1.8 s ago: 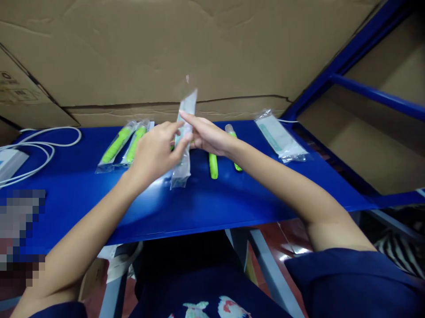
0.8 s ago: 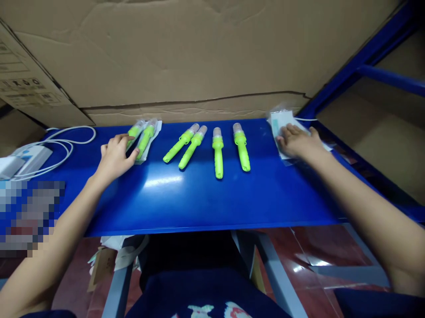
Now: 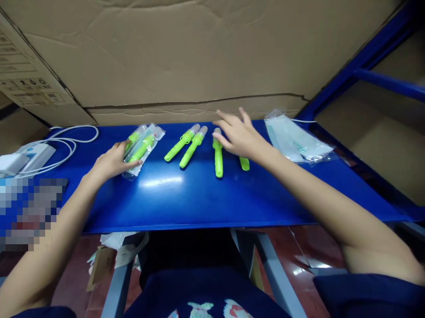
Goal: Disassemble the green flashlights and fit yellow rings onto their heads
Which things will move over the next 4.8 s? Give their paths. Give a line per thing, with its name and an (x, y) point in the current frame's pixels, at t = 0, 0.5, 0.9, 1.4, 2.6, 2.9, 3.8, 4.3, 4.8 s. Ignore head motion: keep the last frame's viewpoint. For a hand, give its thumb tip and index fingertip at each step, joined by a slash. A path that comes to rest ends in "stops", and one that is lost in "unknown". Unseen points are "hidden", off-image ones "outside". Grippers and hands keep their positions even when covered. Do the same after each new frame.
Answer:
clear plastic bag with paper insert: (134, 140) (133, 149) stops
clear plastic bag with paper insert: (144, 149) (144, 157) stops
green flashlight: (133, 140) (133, 148) stops
green flashlight: (143, 148) (142, 157) stops
left hand: (143, 160)/(130, 142) (141, 171)/(132, 149) (142, 171)/(134, 149) (141, 171)/(134, 148) (139, 170)/(134, 149) (140, 170)/(135, 149) (137, 167)/(140, 153) stops
right hand: (214, 133)/(211, 124) (166, 139)/(167, 138) (168, 143)/(167, 136) (171, 140)/(168, 136) (168, 129)/(164, 131) (162, 131)/(155, 133) (163, 131)/(164, 130) (159, 128)/(167, 123) (158, 134)/(159, 128)

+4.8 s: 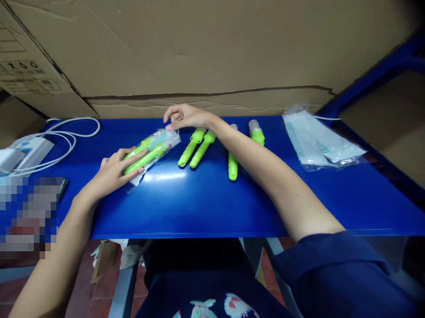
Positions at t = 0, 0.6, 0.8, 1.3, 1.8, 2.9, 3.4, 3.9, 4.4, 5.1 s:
clear plastic bag with paper insert: (141, 148) (142, 149) (142, 149) (143, 148) (144, 149) (145, 147) (149, 145) (147, 147) (145, 148) (141, 149)
green flashlight: (142, 147) (142, 148) (141, 149) (141, 148) (145, 145) (148, 143) (175, 120) (225, 135) (218, 149) (214, 157)
right hand: (166, 129)/(166, 122) (157, 123)/(161, 124) (164, 132)/(163, 132) (177, 122)/(171, 123) (174, 131)/(170, 133) (174, 137)/(163, 137) (196, 99)/(197, 99) (236, 105)/(234, 110) (223, 123)/(227, 129) (180, 147)/(175, 137)

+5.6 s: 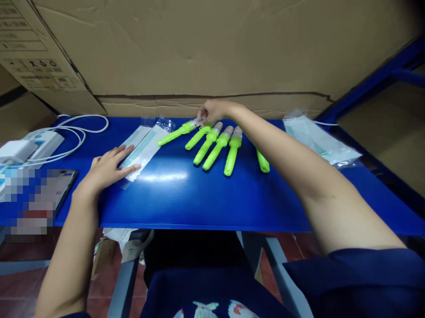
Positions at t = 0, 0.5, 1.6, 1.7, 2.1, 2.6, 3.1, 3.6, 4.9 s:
clear plastic bag with paper insert: (132, 144) (111, 130) hidden hidden (249, 132) (299, 132) hidden hidden hidden
clear plastic bag with paper insert: (146, 150) (117, 131) (271, 99) (272, 102) (264, 118) (308, 128) (300, 136) stops
green flashlight: (180, 132) (174, 125) (183, 124) (183, 124) (183, 124) (180, 123) (183, 124) (187, 118) (187, 134)
clear flashlight cap: (199, 121) (195, 121) (201, 120) (201, 120) (201, 120) (195, 121) (191, 114) (200, 111) (218, 140)
left hand: (140, 163)/(133, 146) (134, 146)/(127, 135) unknown
right hand: (204, 126)/(198, 121) (201, 118)/(197, 115) (269, 122)/(249, 129) (271, 120)/(251, 127) (257, 127)/(256, 137) (311, 139)/(322, 121) (272, 131)/(272, 124) (228, 123)/(227, 112) (212, 144)/(207, 138)

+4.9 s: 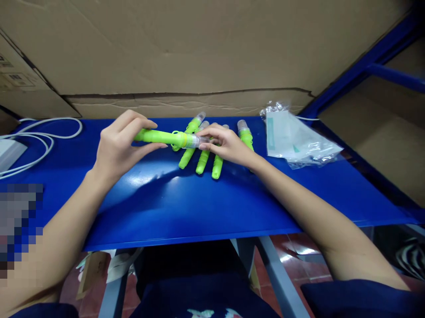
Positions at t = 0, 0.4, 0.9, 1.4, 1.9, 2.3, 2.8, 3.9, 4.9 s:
green flashlight: (166, 138) (165, 134) (141, 124) (111, 109) (111, 110) (113, 111) (111, 108) (167, 135) (205, 132)
green flashlight: (218, 163) (218, 163) (218, 163) (218, 163) (218, 163) (218, 163) (218, 163) (218, 163) (254, 167)
clear flashlight cap: (203, 142) (208, 139) (195, 141) (174, 123) (146, 116) (160, 105) (135, 122) (137, 117) (137, 117)
white LED module: hidden hidden (189, 138) (164, 123) (145, 123) (160, 119) stops
left hand: (168, 144)/(159, 129) (160, 143)/(150, 128) (126, 105)/(126, 118) (88, 99)/(97, 112) (94, 99)/(103, 116) (95, 99)/(103, 116) (88, 101)/(102, 116) (169, 145)/(156, 151) (206, 135)/(198, 135)
right hand: (197, 146)/(193, 140) (200, 146)/(191, 133) (193, 152)/(193, 141) (173, 128)/(172, 122) (145, 121)/(139, 112) (159, 111)/(155, 102) (137, 121)/(132, 116) (203, 130)/(201, 130) (236, 137)/(228, 140)

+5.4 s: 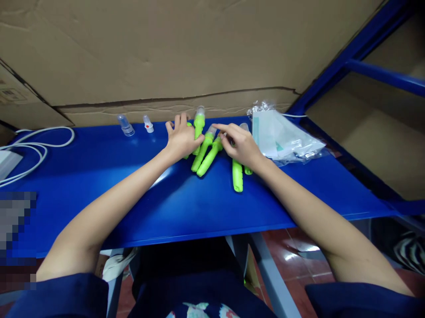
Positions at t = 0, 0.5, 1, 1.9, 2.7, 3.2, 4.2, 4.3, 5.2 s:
green flashlight: (199, 125) (213, 114) (162, 121) (204, 98) (193, 126) (192, 132) (181, 132) stops
clear flashlight cap: (201, 111) (183, 134) (157, 168) (155, 155) (141, 140) (136, 126) (122, 126) (122, 127) (113, 118)
white LED module: hidden hidden hidden (150, 148) (145, 140) (144, 139) (141, 136) (140, 135) (145, 126)
left hand: (203, 136)/(195, 138) (191, 139)/(190, 126) (169, 166)/(163, 161) (155, 125)/(168, 141) (147, 145)/(140, 135) (147, 131)/(139, 126) (129, 132)/(117, 127) (127, 131)/(115, 128) (129, 127)/(128, 129)
right hand: (219, 137)/(209, 128) (185, 117)/(186, 123) (154, 143)/(157, 142) (194, 111)/(191, 107) (202, 131)/(190, 125) (202, 129)/(190, 125) (136, 142)/(150, 140) (139, 141)/(148, 139) (203, 127)/(196, 128)

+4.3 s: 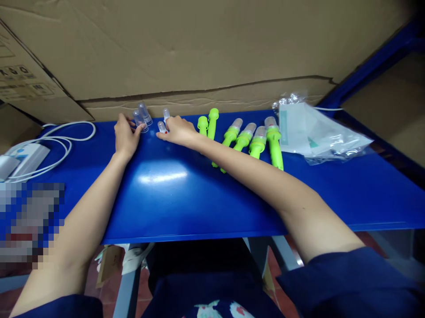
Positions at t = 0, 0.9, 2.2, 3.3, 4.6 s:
green flashlight: (229, 139) (229, 139) (234, 101) (234, 112) (274, 88)
clear flashlight cap: (139, 121) (132, 112) stops
white LED module: (162, 128) (167, 118) stops
clear flashlight cap: (237, 124) hidden (206, 150) (206, 150) hidden
left hand: (145, 126)/(133, 122) (148, 121)/(146, 122) (235, 152)/(212, 159) (235, 152)/(213, 148) unknown
right hand: (157, 135)/(166, 133) (224, 121)/(216, 122) (219, 112)/(204, 125) (222, 132)/(232, 120) (249, 106)/(255, 101)

